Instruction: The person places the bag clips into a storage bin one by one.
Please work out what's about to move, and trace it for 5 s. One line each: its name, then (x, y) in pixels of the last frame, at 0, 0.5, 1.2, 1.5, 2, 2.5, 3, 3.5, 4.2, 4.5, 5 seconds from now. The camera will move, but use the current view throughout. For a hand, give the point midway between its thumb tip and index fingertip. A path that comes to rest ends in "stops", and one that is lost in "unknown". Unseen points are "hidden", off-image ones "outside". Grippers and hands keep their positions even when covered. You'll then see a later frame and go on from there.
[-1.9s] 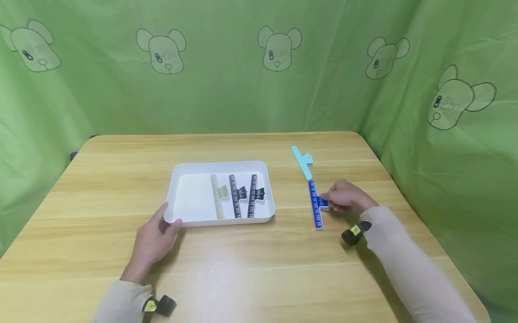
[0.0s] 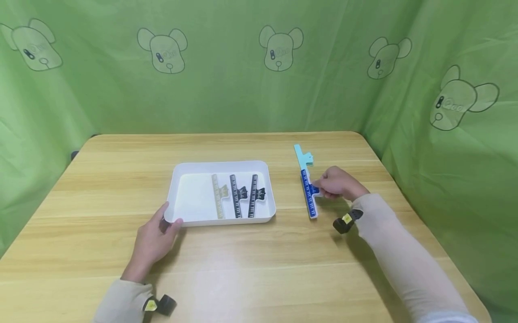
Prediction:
dark blue patterned bag clip: (310, 193) (307, 189) (303, 186) (302, 184) (300, 182) (296, 181) (290, 180) (287, 180) (280, 180) (278, 181) (272, 181)
right hand: (329, 187) (326, 184) (322, 180) (321, 178) (319, 177) (316, 175) (309, 175) (305, 174) (299, 174) (296, 174) (291, 175)

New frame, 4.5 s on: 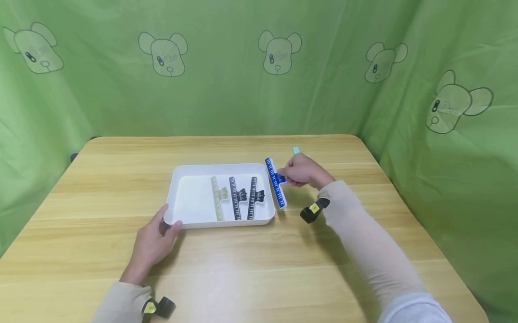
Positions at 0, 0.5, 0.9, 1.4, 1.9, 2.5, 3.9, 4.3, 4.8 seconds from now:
dark blue patterned bag clip: (277, 182) (272, 182) (269, 183) (264, 184) (258, 184) (253, 186) (240, 188) (238, 188) (234, 189)
right hand: (295, 176) (290, 177) (285, 177) (282, 178) (277, 178) (271, 180) (259, 181) (257, 181) (253, 182)

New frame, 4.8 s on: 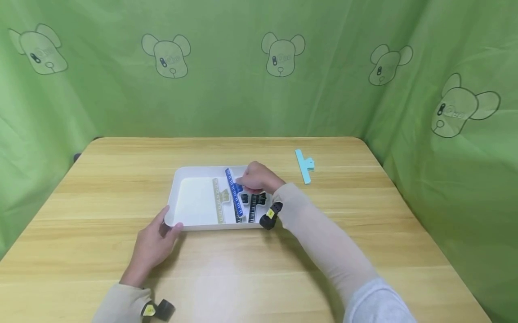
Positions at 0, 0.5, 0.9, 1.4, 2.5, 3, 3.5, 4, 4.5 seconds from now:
dark blue patterned bag clip: (236, 191) (230, 193) (227, 193) (222, 193) (213, 197) (214, 197) (210, 198) (207, 199) (204, 199)
right hand: (254, 184) (249, 185) (245, 185) (241, 186) (234, 190) (235, 190) (231, 191) (231, 192) (227, 193)

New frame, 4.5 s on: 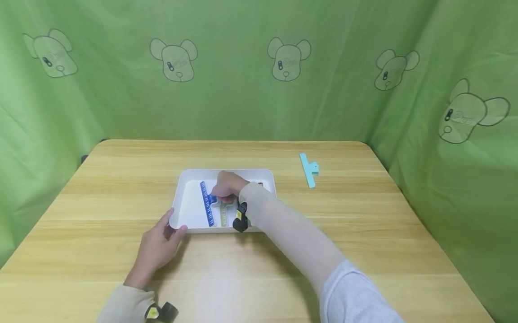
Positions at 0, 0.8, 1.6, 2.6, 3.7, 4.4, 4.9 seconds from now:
right hand: (231, 195) (228, 198) (231, 198) (254, 182) (292, 168) (326, 165) (330, 167)

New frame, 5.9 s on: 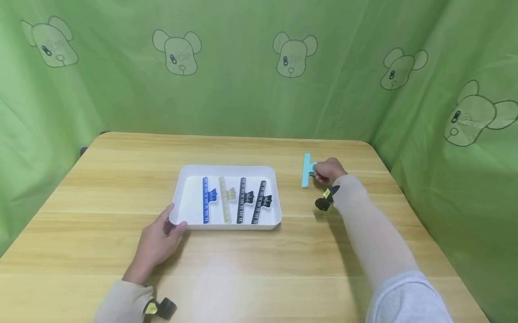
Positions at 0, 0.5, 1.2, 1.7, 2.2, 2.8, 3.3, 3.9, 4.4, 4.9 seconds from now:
turquoise bag clip: (308, 170) (308, 169) (308, 169) (304, 166) (302, 165) (299, 163) (296, 162) (291, 162) (287, 162) (283, 164)
right hand: (327, 172) (325, 170) (325, 168) (321, 164) (320, 163) (317, 161) (313, 159) (309, 159) (305, 159) (301, 160)

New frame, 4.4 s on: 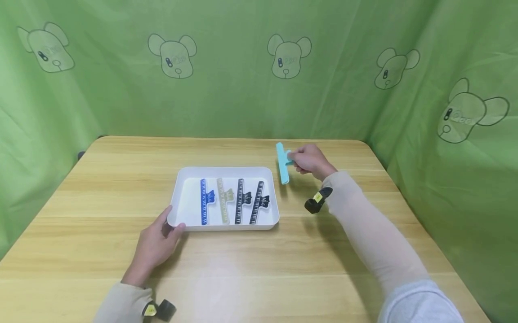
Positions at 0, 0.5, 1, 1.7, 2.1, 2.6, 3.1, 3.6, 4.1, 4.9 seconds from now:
turquoise bag clip: (283, 162) (280, 164) (276, 165) (270, 167) (267, 168) (263, 168) (260, 169) (256, 170) (253, 171) (247, 173)
right hand: (301, 159) (298, 160) (293, 162) (288, 165) (285, 164) (282, 164) (278, 165) (274, 166) (271, 166) (264, 169)

